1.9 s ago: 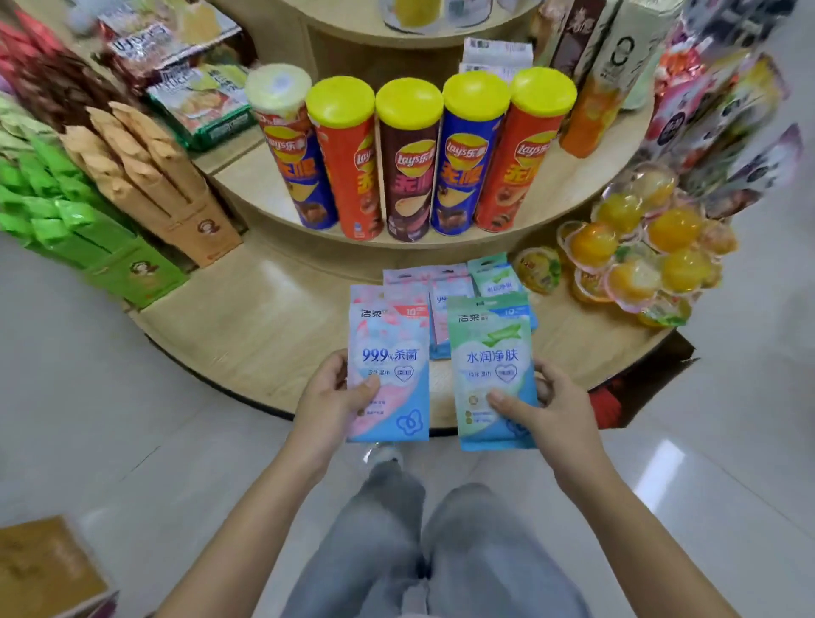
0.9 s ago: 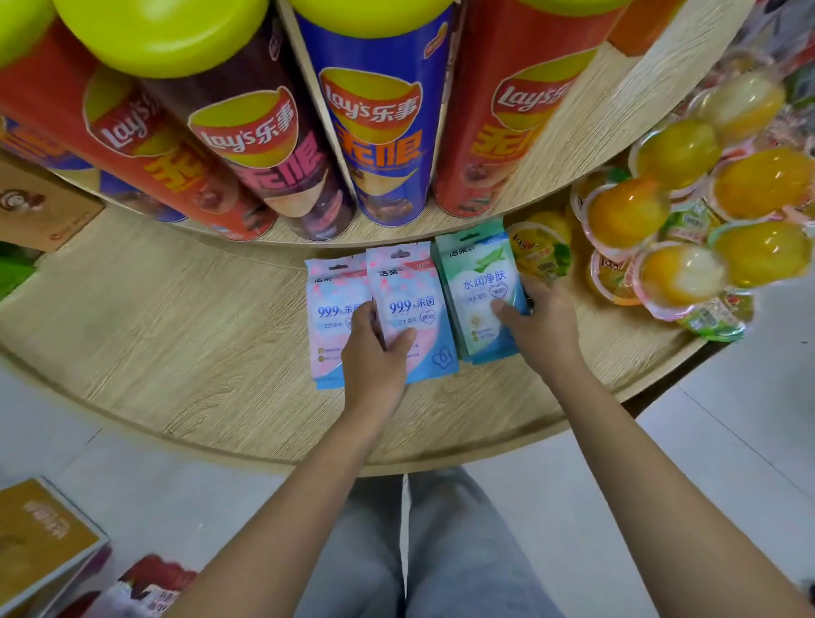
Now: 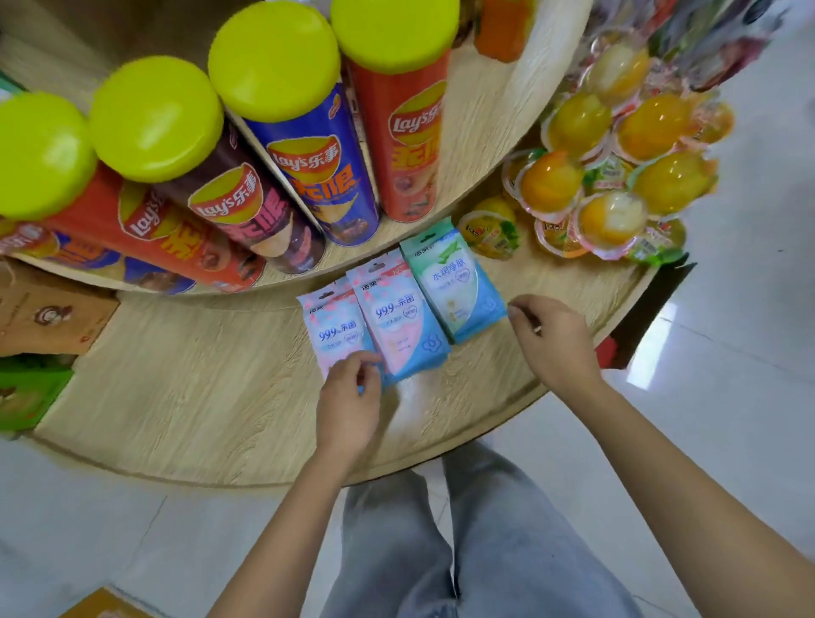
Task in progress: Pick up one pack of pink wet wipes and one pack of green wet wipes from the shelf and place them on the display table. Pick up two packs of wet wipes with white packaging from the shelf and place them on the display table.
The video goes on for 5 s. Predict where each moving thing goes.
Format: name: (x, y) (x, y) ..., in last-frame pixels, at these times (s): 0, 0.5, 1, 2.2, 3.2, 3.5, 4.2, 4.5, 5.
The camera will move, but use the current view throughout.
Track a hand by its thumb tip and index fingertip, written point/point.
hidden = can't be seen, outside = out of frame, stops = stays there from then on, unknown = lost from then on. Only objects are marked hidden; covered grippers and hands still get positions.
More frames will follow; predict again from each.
left hand: (377, 373)/(384, 365) (533, 511)/(541, 506) outside unknown
right hand: (519, 315)/(511, 313) outside/(553, 610) outside unknown

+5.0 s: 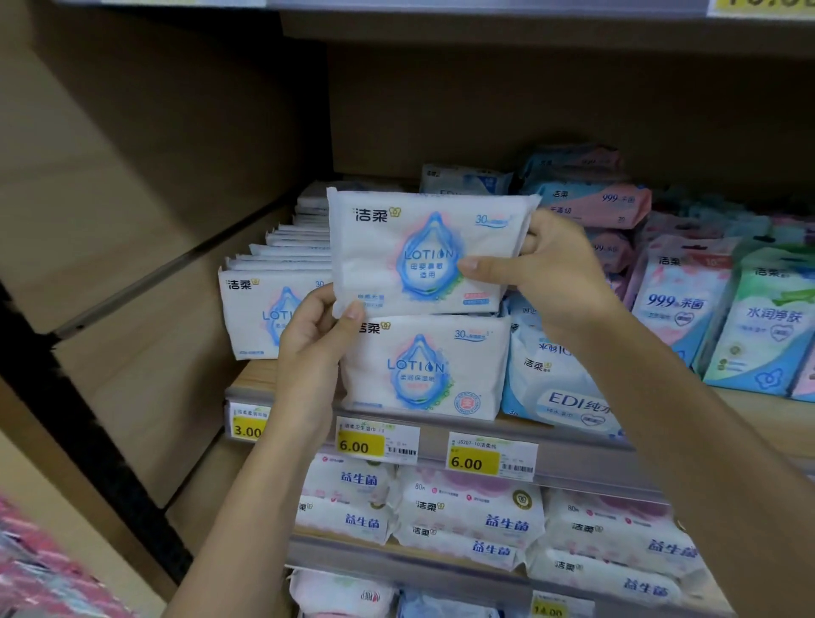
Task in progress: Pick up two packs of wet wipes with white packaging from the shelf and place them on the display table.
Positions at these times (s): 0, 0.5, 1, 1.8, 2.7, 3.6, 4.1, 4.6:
white Lotion wipes pack: (430, 254) (546, 256) (538, 248) hidden hidden hidden hidden hidden
white Lotion wipes pack: (424, 368) (418, 367) (372, 338) hidden hidden hidden hidden hidden
left hand: (364, 306)/(360, 289) (396, 379)/(371, 327) (332, 346)/(323, 309) unknown
right hand: (463, 266)/(474, 228) (578, 283)/(582, 238) (574, 271)/(575, 226) unknown

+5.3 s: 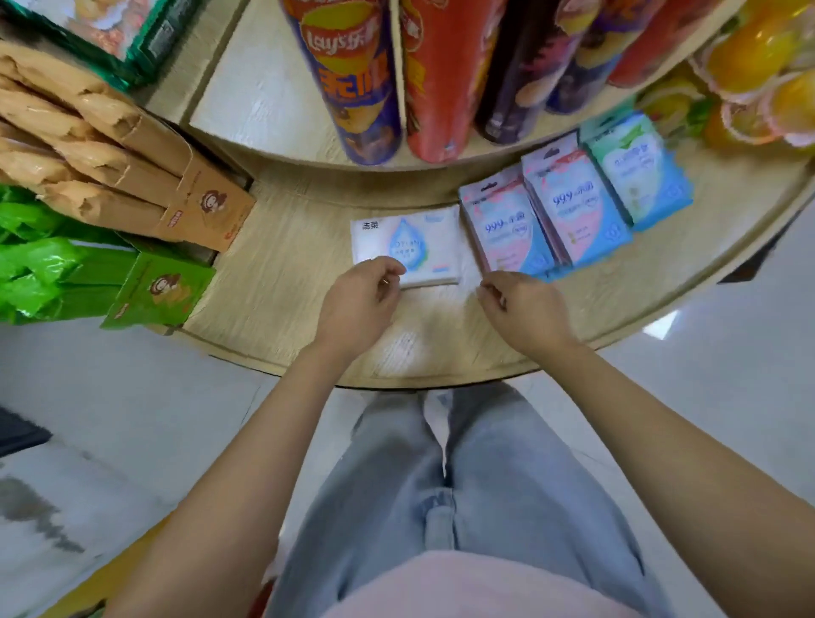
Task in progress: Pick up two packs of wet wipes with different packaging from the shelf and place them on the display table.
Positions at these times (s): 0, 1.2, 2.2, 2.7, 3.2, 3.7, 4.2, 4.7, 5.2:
left hand: (392, 279)/(401, 271) outside unknown
right hand: (482, 286)/(487, 289) outside outside unknown

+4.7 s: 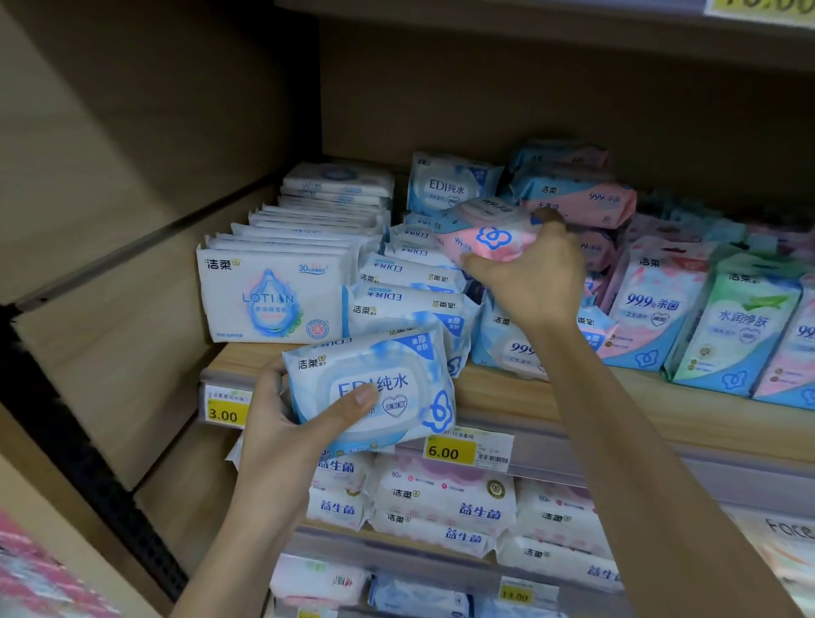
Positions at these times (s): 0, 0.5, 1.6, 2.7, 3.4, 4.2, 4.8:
blue EDI wipes pack: (371, 389) (347, 435) hidden hidden hidden hidden hidden
pink and blue lidded wipes pack: (490, 233) (493, 294) hidden hidden hidden hidden hidden
left hand: (369, 407)/(333, 347) (351, 459)/(305, 391) unknown
right hand: (467, 252)/(533, 214) (479, 352)/(529, 275) unknown

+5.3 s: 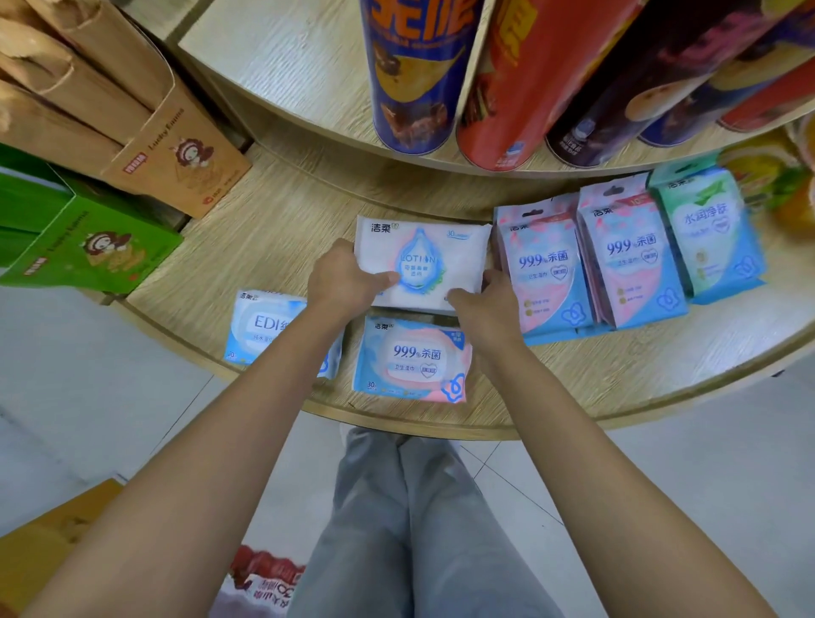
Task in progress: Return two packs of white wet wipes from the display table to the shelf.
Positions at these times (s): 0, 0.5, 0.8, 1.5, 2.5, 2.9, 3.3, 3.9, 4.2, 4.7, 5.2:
white Lotion wipes pack: (422, 264) (353, 244) (288, 249) outside hidden hidden hidden hidden hidden hidden hidden
white Lotion wipes pack: hidden (439, 277) (421, 270) outside hidden hidden hidden hidden hidden hidden hidden
left hand: (395, 273)/(360, 258) (323, 251)/(299, 237) (251, 267)/(252, 245) outside/(745, 567) unknown
right hand: (453, 294)/(462, 284) (430, 282)/(435, 276) (426, 277)/(441, 263) outside unknown

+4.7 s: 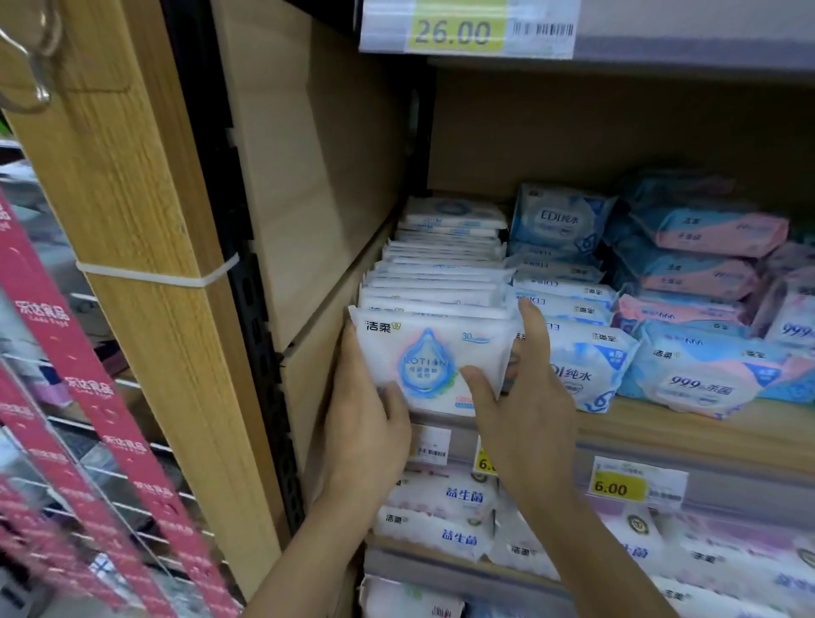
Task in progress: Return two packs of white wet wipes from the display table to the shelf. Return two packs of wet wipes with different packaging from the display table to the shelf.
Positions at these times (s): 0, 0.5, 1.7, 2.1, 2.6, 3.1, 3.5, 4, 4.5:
left hand: (392, 379)/(348, 307) (399, 388)/(406, 334) unknown
right hand: (469, 365)/(525, 303) (481, 369)/(504, 315) unknown

